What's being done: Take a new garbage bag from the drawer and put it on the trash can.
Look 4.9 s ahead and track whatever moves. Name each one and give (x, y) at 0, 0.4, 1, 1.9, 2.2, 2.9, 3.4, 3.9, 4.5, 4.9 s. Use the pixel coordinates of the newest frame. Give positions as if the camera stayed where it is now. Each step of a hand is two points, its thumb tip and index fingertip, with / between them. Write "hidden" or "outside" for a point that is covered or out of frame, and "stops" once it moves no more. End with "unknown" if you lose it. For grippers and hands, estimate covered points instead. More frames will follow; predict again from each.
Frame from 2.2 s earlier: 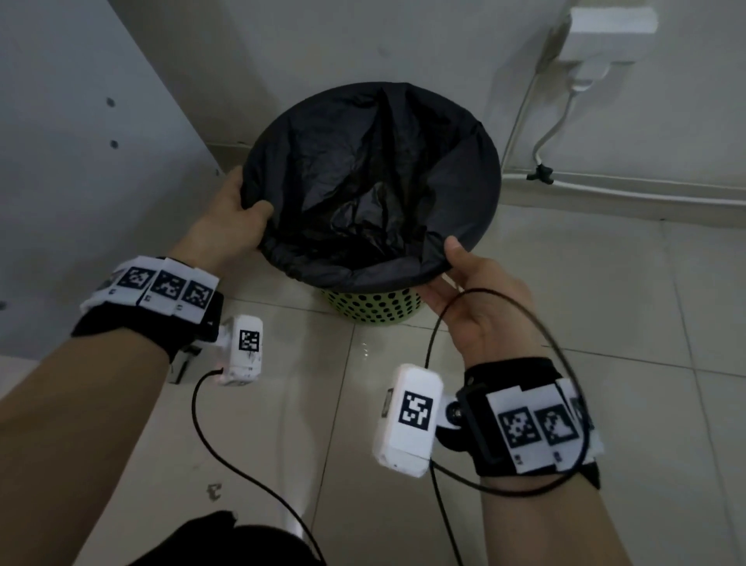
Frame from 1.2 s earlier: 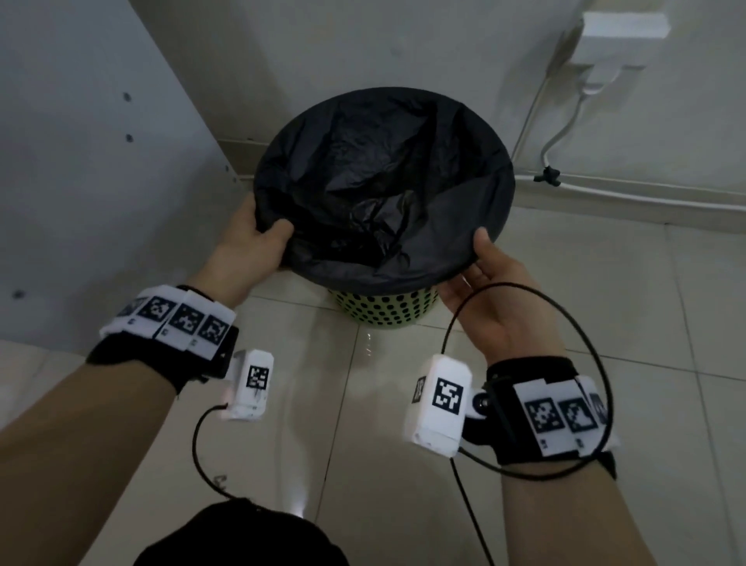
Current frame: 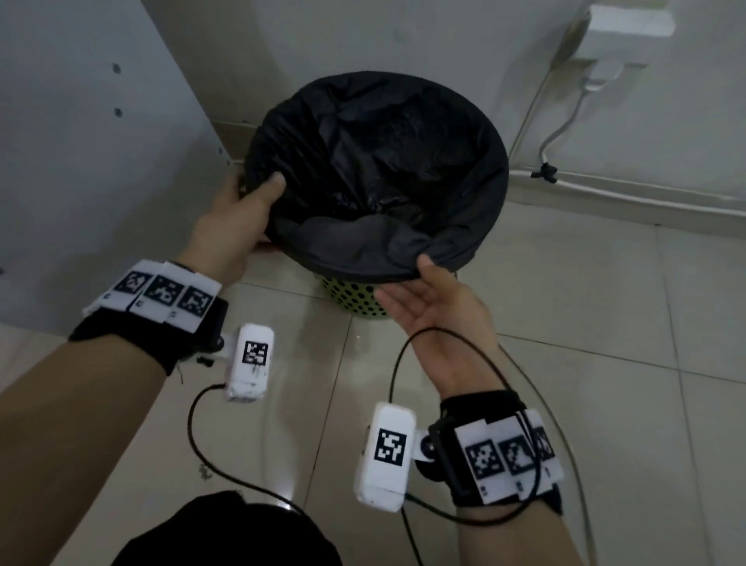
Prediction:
green perforated trash can: (375, 208) (382, 210) (385, 203) (390, 205) (393, 210) (379, 210) (369, 216) (363, 212) (368, 212) (365, 218)
black garbage bag: (377, 177) (385, 180) (388, 173) (393, 177) (394, 182) (382, 182) (371, 190) (364, 184) (369, 185) (366, 193)
left hand: (285, 173)/(266, 173) (289, 190)/(285, 178) (294, 192)/(287, 188) (304, 201)/(292, 162) (302, 195)/(280, 155) (293, 203)/(261, 158) (270, 215)/(258, 158) (277, 206)/(237, 185) (261, 183)/(219, 158) (266, 196)/(252, 161)
right hand: (418, 260)/(404, 263) (436, 252)/(431, 255) (462, 246)/(447, 243) (436, 253)/(428, 256) (468, 250)/(460, 241) (451, 255)/(432, 249) (441, 252)/(425, 270) (426, 252)/(419, 243) (437, 261)/(435, 261) (455, 250)/(441, 245)

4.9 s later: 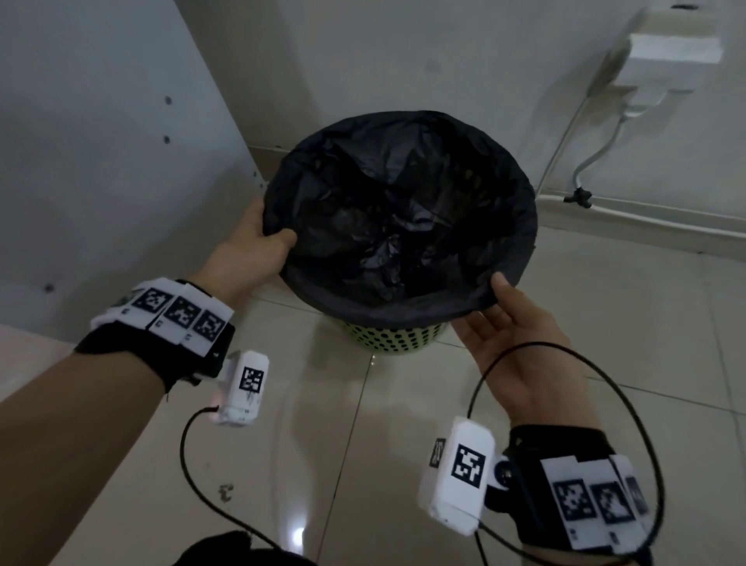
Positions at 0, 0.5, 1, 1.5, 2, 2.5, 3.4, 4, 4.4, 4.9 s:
green perforated trash can: (399, 243) (403, 245) (405, 239) (404, 234) (414, 235) (440, 232) (433, 228) (448, 232) (449, 229) (457, 232)
black garbage bag: (400, 218) (404, 222) (408, 214) (406, 208) (415, 214) (442, 209) (434, 209) (451, 211) (452, 207) (462, 207)
left hand: (301, 220)/(289, 186) (284, 202)/(279, 200) (316, 232)/(303, 192) (311, 230)/(304, 185) (317, 225)/(306, 186) (337, 222)/(329, 188) (342, 234)/(318, 197) (357, 226)/(337, 196) (356, 221)/(343, 184) (353, 229)/(372, 236)
right hand: (491, 278)/(476, 273) (524, 287)/(472, 311) (497, 278)/(472, 273) (499, 283)/(473, 277) (499, 266)/(495, 273) (549, 280)/(534, 268) (520, 260)/(518, 260) (546, 262)/(534, 263) (553, 244)/(540, 255) (534, 258)/(515, 269)

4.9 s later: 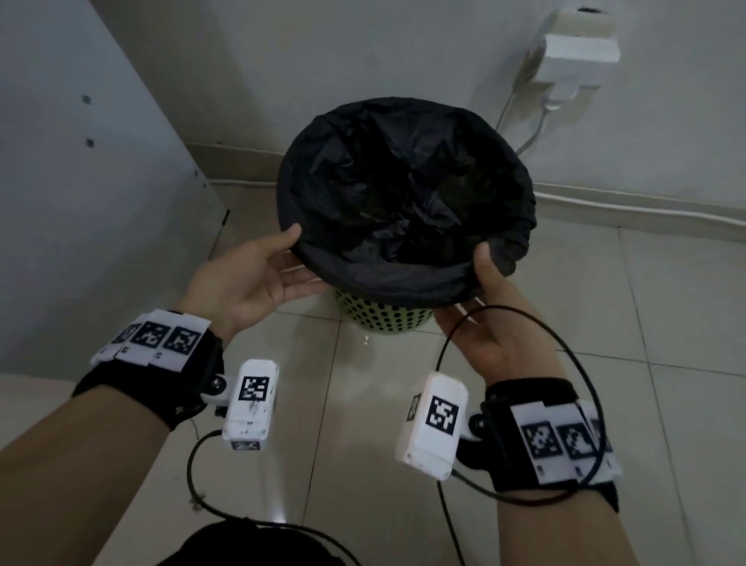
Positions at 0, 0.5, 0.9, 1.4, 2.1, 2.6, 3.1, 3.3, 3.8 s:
green perforated trash can: (403, 225) (400, 224) (417, 256) (458, 395) (474, 406) (487, 393) (462, 332) (391, 271) (325, 228)
black garbage bag: (406, 202) (404, 197) (419, 250) (476, 393) (482, 402) (489, 389) (463, 332) (391, 269) (326, 219)
left hand: (303, 228)/(322, 234) (304, 237)/(326, 239) (292, 226)/(313, 233) (319, 290)/(342, 286) (355, 281)/(378, 280) (375, 267)/(393, 267) (338, 243)/(352, 249) (267, 227)/(288, 234) (206, 238)/(216, 238)
right hand: (473, 246)/(459, 256) (469, 264)/(449, 255) (551, 104)/(556, 116) (371, 373)/(388, 319) (390, 386)/(398, 344) (440, 337)/(462, 318) (389, 308)/(384, 309) (427, 175)/(413, 184) (398, 270)/(401, 281)

